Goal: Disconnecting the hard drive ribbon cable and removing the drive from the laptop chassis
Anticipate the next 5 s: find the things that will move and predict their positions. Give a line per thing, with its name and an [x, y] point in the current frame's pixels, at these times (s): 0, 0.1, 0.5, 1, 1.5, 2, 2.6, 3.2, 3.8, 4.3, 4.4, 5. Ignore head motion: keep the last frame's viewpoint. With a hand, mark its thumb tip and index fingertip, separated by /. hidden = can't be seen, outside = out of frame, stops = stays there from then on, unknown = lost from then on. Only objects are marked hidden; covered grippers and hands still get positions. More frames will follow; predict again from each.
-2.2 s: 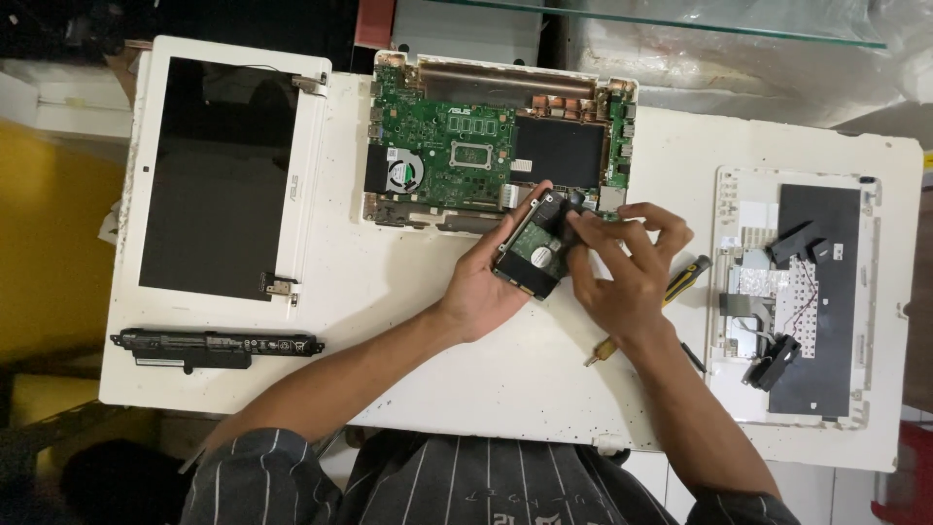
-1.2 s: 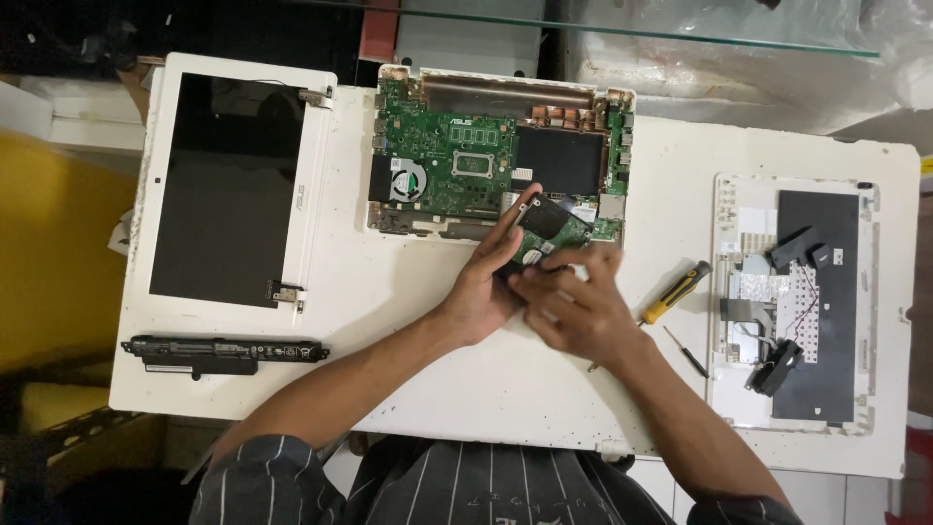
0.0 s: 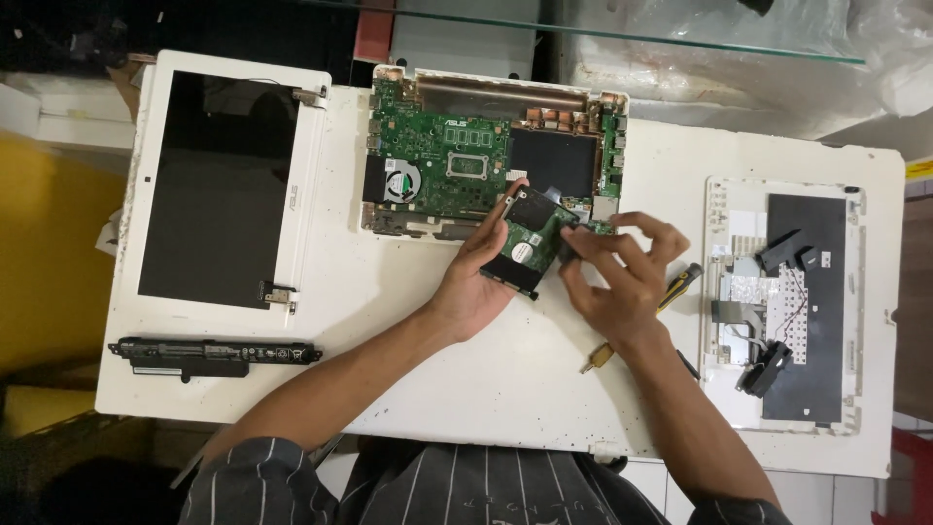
laptop hard drive in black caddy: [528, 241] [530, 238] [526, 242] [529, 238] [528, 239] [528, 239] [530, 243] [530, 244] [533, 249] [532, 252] [533, 246] [540, 257]
dark grey cleaning sponge: [571, 246] [540, 276] [559, 257] [541, 269] [527, 289] [517, 295] [547, 271] [523, 298] [571, 258] [571, 256] [535, 280] [568, 246]
left hand: [502, 218]/[524, 177] [499, 217]/[521, 177] [499, 220]/[517, 180] [498, 219]/[520, 179] [494, 222]/[516, 182] [493, 218]/[515, 179] [499, 217]/[521, 177] [492, 223]/[513, 183] [506, 223]/[529, 185] [506, 226]/[529, 186] [503, 228]/[528, 186] [514, 242]/[547, 198]
right hand: [575, 249]/[570, 243] [534, 283]/[528, 278] [559, 256]/[555, 252] [544, 273]/[540, 274] [522, 285]/[519, 289] [519, 297]/[510, 296] [547, 268]/[542, 265] [522, 295]/[515, 300] [572, 252]/[570, 260] [570, 248]/[568, 253] [536, 283]/[533, 282] [569, 245]/[553, 235]

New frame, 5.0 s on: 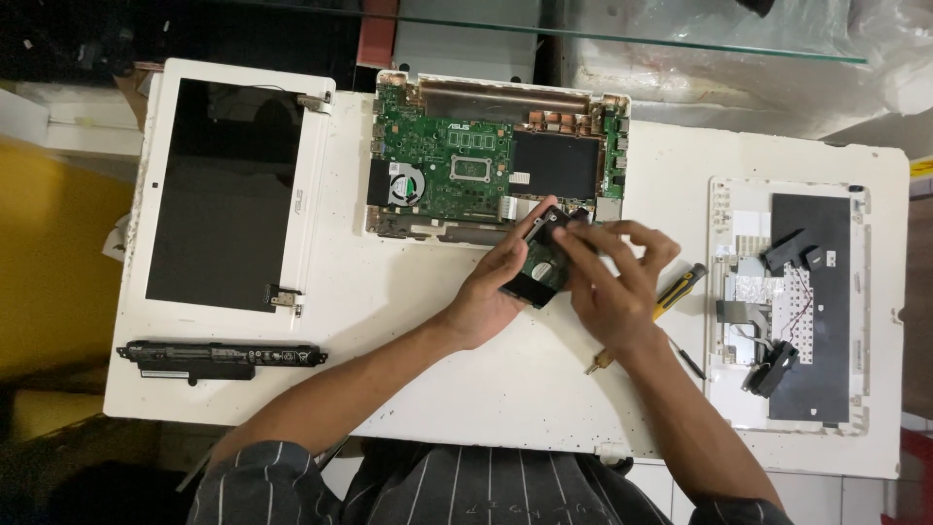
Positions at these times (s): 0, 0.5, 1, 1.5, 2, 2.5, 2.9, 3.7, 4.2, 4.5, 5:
laptop hard drive in black caddy: [545, 258] [543, 283] [549, 282] [551, 279] [541, 271] [540, 276] [541, 274] [542, 279] [539, 269] [533, 266] [537, 273]
dark grey cleaning sponge: [573, 248] [602, 279] [604, 262] [603, 277] [608, 243] [592, 287] [582, 289] [578, 302] [595, 275] [588, 281] [593, 273]
left hand: [520, 244]/[551, 200] [560, 293]/[574, 245] [557, 291]/[575, 257] [557, 291]/[574, 257] [546, 290]/[556, 243] [546, 285]/[538, 266] [546, 277]/[550, 269] [542, 284]/[548, 280] [543, 279]/[556, 276] [540, 283]/[559, 280] [546, 298]/[561, 296]
right hand: [574, 247]/[558, 236] [591, 255]/[591, 259] [603, 240]/[593, 246] [597, 253]/[592, 258] [589, 243]/[603, 227] [576, 279]/[585, 280] [565, 263]/[564, 270] [559, 278]/[562, 286] [587, 257]/[588, 257] [582, 268]/[565, 273] [593, 257]/[571, 269]

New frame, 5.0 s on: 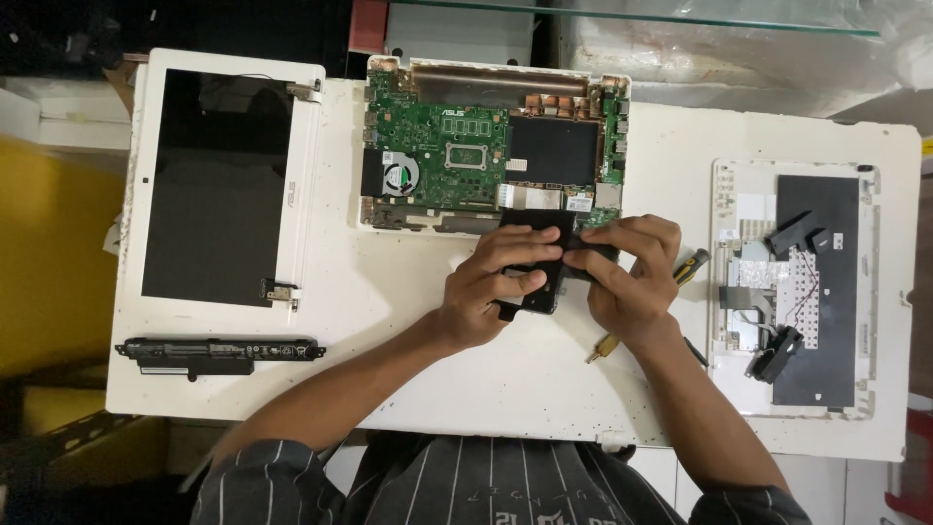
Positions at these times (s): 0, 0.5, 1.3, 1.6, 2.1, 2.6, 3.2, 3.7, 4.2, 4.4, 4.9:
laptop hard drive in black caddy: [531, 261] [534, 263] [536, 269] [537, 256] [525, 237] [521, 233] [537, 261] [524, 239] [507, 234] [501, 227] [504, 236]
dark grey cleaning sponge: [589, 260] [602, 241] [596, 247] [629, 219] [607, 248] [604, 226] [619, 230] [597, 251] [583, 241] [562, 264] [576, 252]
left hand: [540, 286]/[556, 283] [538, 288]/[559, 289] [548, 301]/[561, 301] [551, 275]/[537, 242] [527, 241]/[501, 205] [520, 227]/[504, 177] [536, 280]/[523, 287] [559, 312]/[458, 174] [507, 222]/[487, 171] [495, 212]/[477, 166] [500, 219]/[485, 174]
right hand: [589, 243]/[566, 255] [608, 221]/[587, 231] [599, 229]/[578, 241] [626, 201]/[618, 200] [602, 238]/[592, 242] [587, 228]/[596, 216] [630, 229]/[619, 230] [576, 245]/[596, 256] [567, 238]/[571, 236] [543, 259]/[546, 269] [557, 245]/[557, 260]

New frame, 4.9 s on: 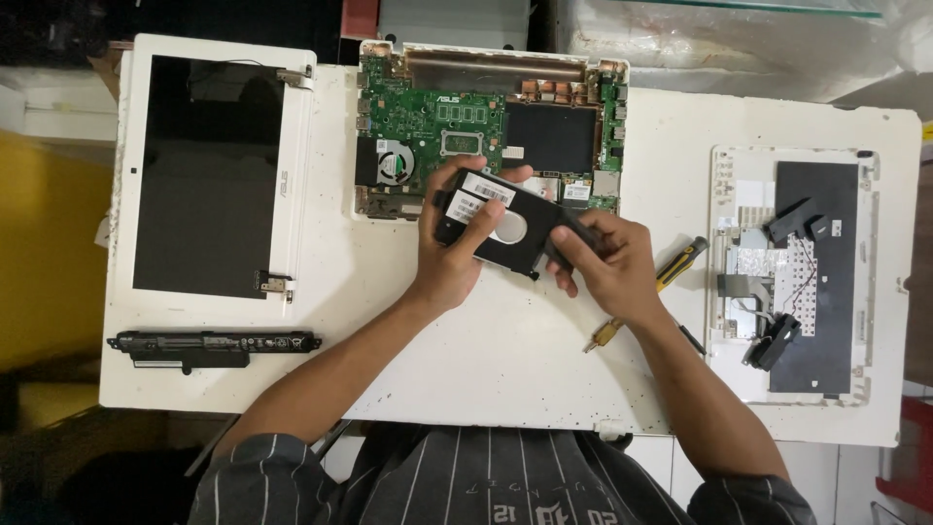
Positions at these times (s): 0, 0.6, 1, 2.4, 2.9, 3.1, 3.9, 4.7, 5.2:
laptop hard drive in black caddy: [500, 223] [500, 221] [504, 228] [501, 238] [500, 261] [504, 265] [507, 273] [504, 269] [496, 262]
dark grey cleaning sponge: [573, 239] [568, 245] [579, 260] [580, 229] [541, 295] [547, 284] [545, 304] [546, 292] [534, 295]
left hand: [496, 206]/[480, 160] [494, 203]/[478, 158] [502, 212]/[491, 166] [467, 189]/[486, 199] [493, 202]/[495, 205] [502, 207]/[507, 215] [528, 217]/[526, 226] [514, 214]/[510, 217] [504, 204]/[502, 208]
right hand: [554, 233]/[554, 249] [548, 245]/[554, 270] [563, 239]/[565, 272] [576, 232]/[576, 217] [526, 303]/[529, 302] [532, 287]/[533, 291] [529, 305]/[533, 308] [528, 301]/[527, 287] [521, 309]/[520, 288]

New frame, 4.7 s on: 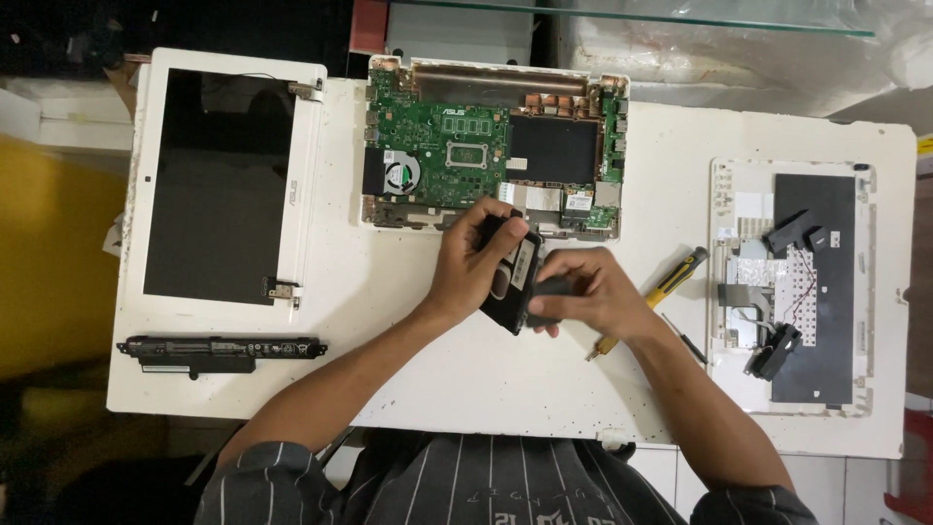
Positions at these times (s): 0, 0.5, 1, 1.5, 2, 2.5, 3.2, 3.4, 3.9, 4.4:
dark grey cleaning sponge: [550, 299] [538, 301] [548, 290] [569, 264] [545, 293] [577, 255] [562, 263] [551, 277] [554, 267] [544, 291]
left hand: [519, 222]/[515, 226] [510, 213]/[507, 217] [518, 215]/[517, 221] [528, 229]/[522, 229] [515, 213]/[512, 221] [542, 233]/[533, 231] [527, 222]/[521, 232] [522, 217]/[519, 228] stops
right hand: [532, 308]/[531, 293] [525, 315]/[525, 294] [535, 299]/[536, 283] [551, 266]/[555, 250] [530, 305]/[533, 286] [564, 256]/[567, 233] [551, 267]/[554, 252] [542, 279]/[542, 273] [545, 270]/[539, 263] [529, 291]/[527, 297]

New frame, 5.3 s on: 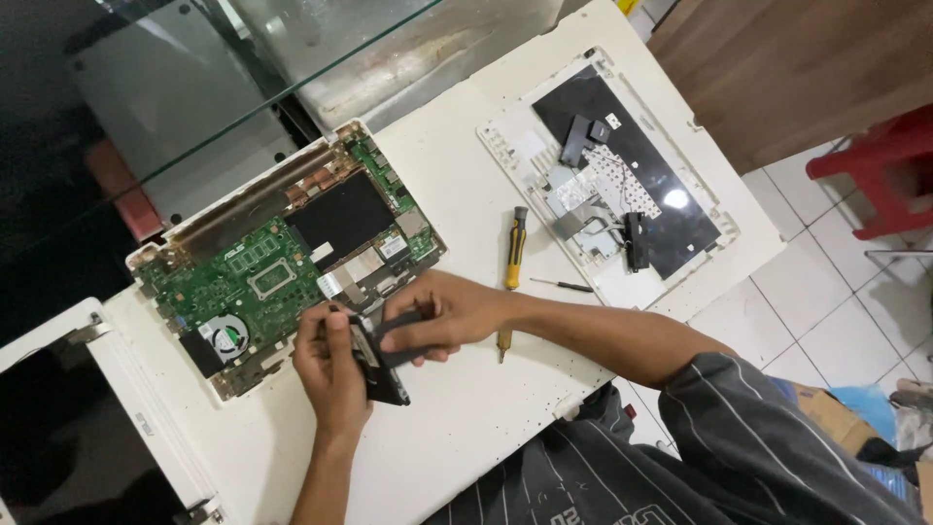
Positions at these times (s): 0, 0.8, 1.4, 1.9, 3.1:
laptop hard drive in black caddy: [372, 360] [568, 250] [606, 257] [617, 251] [607, 250]
dark grey cleaning sponge: [404, 337] [602, 243] [632, 274] [655, 250] [640, 235]
left hand: [338, 317]/[348, 320] [563, 188]/[568, 219] [616, 199]/[614, 223] [631, 200]/[630, 222] [622, 198]/[619, 219]
right hand: [394, 350]/[397, 357] [585, 240]/[583, 236] [620, 272]/[621, 259] [644, 242]/[655, 227] [636, 214]/[631, 220]

